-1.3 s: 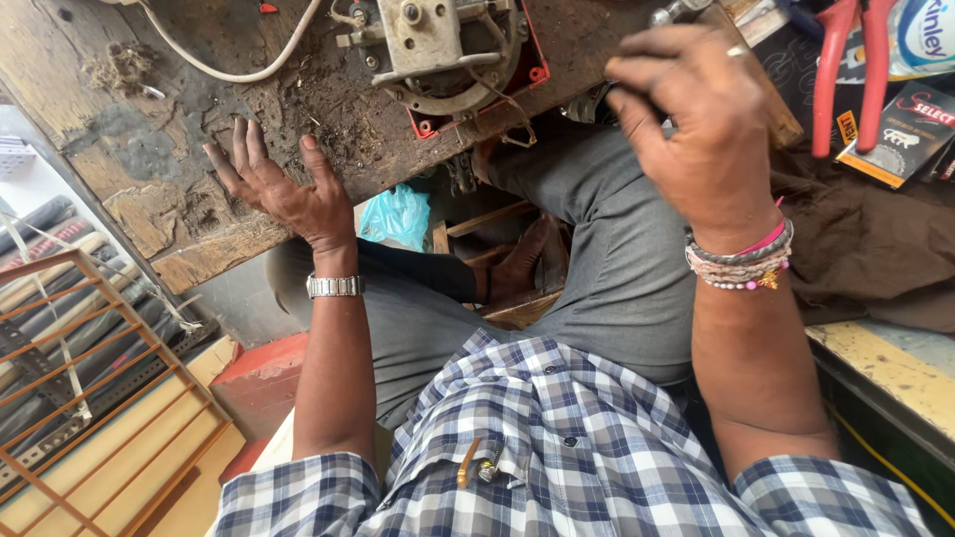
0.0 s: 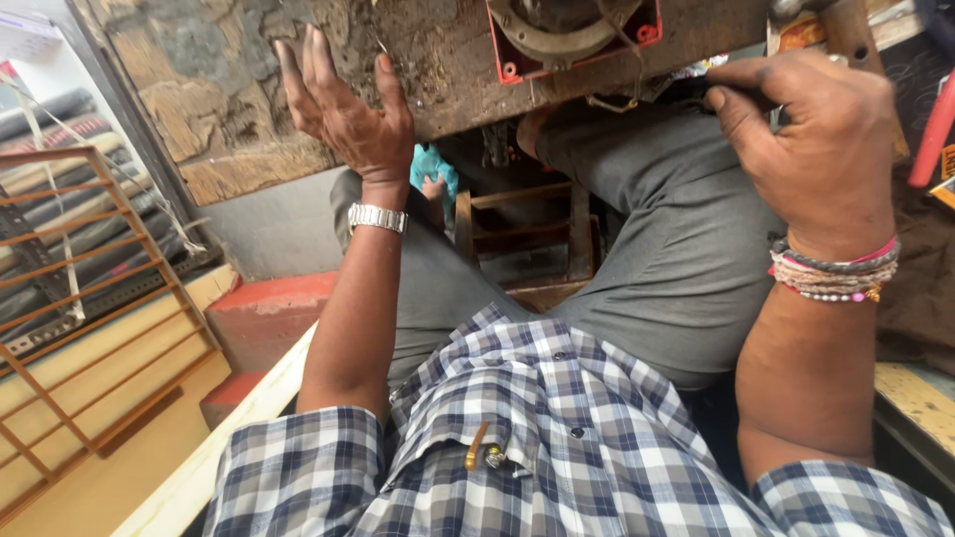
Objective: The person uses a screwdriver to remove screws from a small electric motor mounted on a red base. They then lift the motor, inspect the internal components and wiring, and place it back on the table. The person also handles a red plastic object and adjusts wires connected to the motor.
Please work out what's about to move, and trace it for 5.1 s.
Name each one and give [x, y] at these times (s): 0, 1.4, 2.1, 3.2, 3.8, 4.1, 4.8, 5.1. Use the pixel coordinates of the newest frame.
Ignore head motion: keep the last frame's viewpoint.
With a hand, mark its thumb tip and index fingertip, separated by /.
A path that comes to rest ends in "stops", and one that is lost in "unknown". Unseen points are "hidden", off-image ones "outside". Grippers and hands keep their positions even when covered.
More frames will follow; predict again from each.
left hand: [379, 59]/[316, 34] [396, 59]/[335, 32] [400, 56]/[343, 29] [415, 52]/[358, 20] [429, 47]/[374, 13] outside outside unknown
right hand: [728, 99]/[723, 78] [727, 91]/[731, 69] [729, 94]/[732, 81] [727, 82]/[736, 61] outside outside outside outside

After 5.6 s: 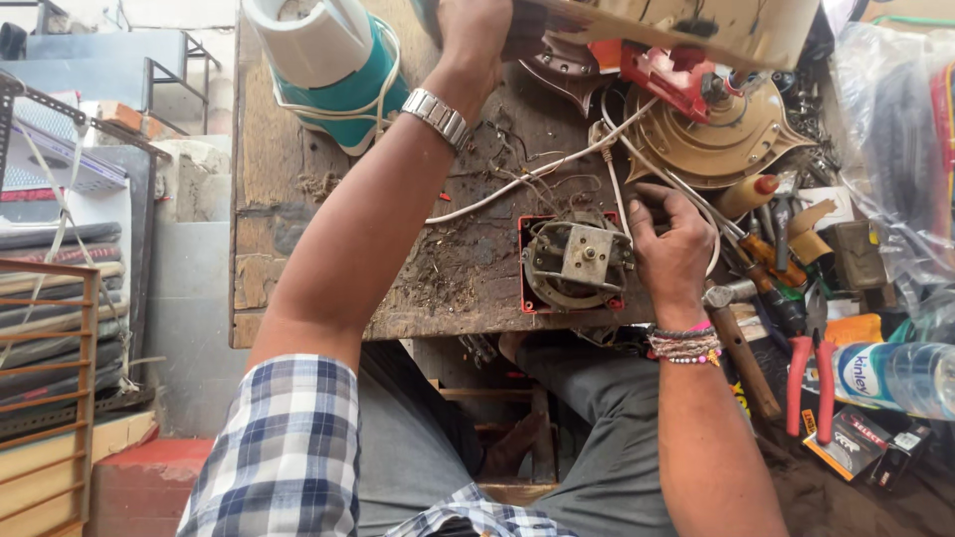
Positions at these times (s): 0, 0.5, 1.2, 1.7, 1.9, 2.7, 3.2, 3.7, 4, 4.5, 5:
beige plastic appliance housing: [664, 27] [630, 49] [608, 112] [598, 126] [595, 137] stops
small dark motor part: hidden hidden hidden [460, 213] [472, 225] [465, 255] [511, 240] [518, 243] [503, 235] [525, 275] [526, 273]
left hand: outside [477, 106]/[476, 55] [492, 137]/[486, 130] [454, 231]/[442, 229] [459, 239]/[466, 221] [458, 263]/[460, 248] [503, 246]/[504, 232] [513, 250]/[516, 239] [489, 242]/[490, 227] [510, 293]/[513, 274] [510, 282]/[515, 266]
right hand: [634, 204]/[642, 191] [629, 210]/[641, 184] [630, 210]/[638, 193] [638, 197]/[683, 143] [632, 203]/[677, 151] [638, 213]/[665, 175] [636, 220]/[664, 182] [629, 219]/[639, 194] [631, 219]/[642, 196] [534, 286]/[539, 261] [538, 283]/[549, 262]

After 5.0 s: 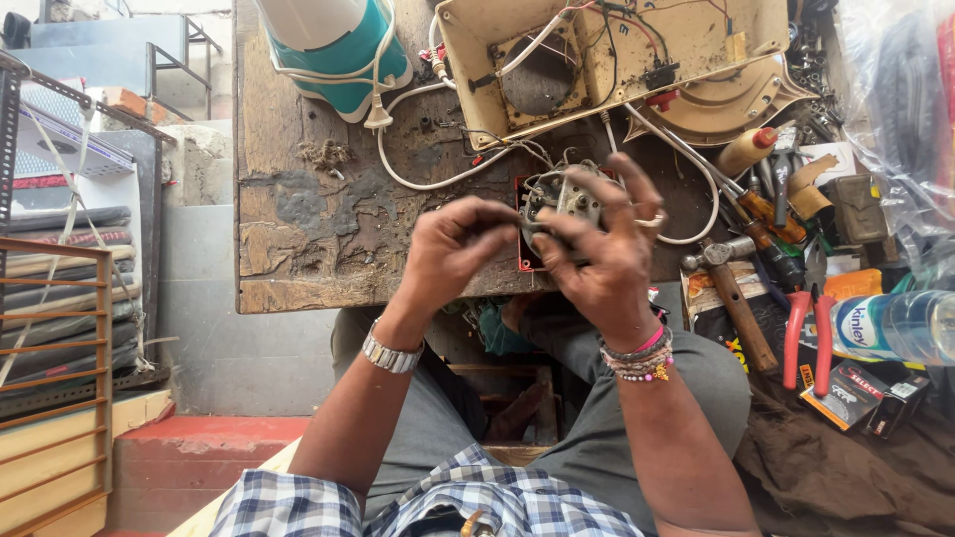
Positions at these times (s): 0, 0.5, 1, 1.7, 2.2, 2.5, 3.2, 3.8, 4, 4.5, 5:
small electric motor on red base: [561, 209] [567, 212] [568, 214] [567, 213] [565, 213] [565, 213] [576, 202] [585, 199] stops
small dark motor part: [525, 224] [520, 194] hidden hidden hidden [518, 194] hidden hidden hidden hidden [560, 218]
left hand: [510, 235]/[515, 219] [508, 201]/[514, 188] [520, 202]/[521, 181] [513, 221]/[498, 193] [516, 199]/[512, 168] [508, 198]/[509, 195] [533, 224]/[529, 201] [538, 225]/[540, 215] [536, 221]/[542, 209] [541, 233]/[547, 220] [550, 229]/[553, 213]
right hand: [538, 233]/[548, 210] [580, 203]/[600, 169] [579, 202]/[595, 169] [576, 202]/[593, 166] [576, 203]/[593, 167] [547, 218]/[594, 161] [586, 201]/[582, 156] [580, 206]/[583, 150] [581, 205]/[583, 152] [582, 202]/[587, 148] [575, 199]/[593, 140]

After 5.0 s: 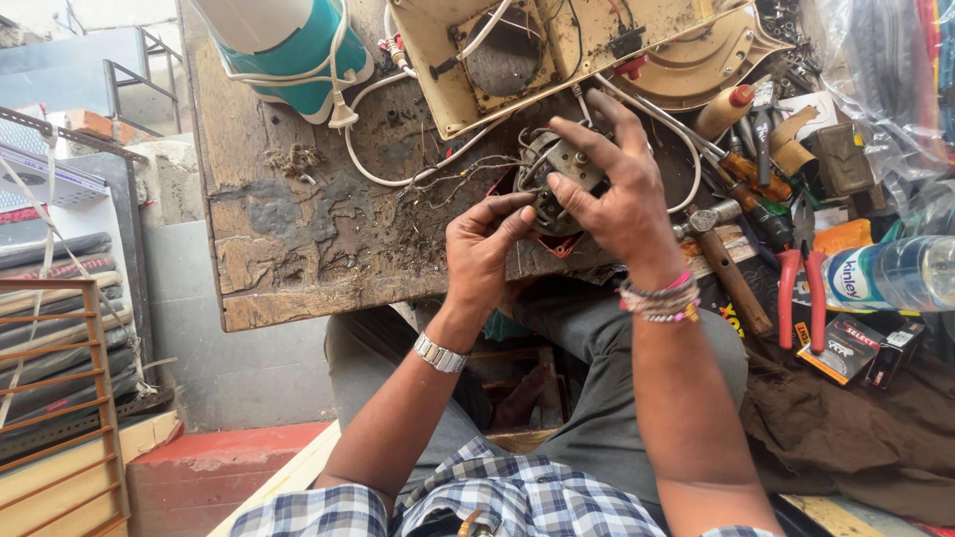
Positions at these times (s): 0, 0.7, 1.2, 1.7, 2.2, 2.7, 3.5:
right hand: [547, 180]/[559, 118] [542, 221]/[567, 128] [543, 214]/[574, 133] [545, 213]/[572, 138] [544, 217]/[571, 140] [545, 210]/[574, 144] [560, 228]/[576, 146]

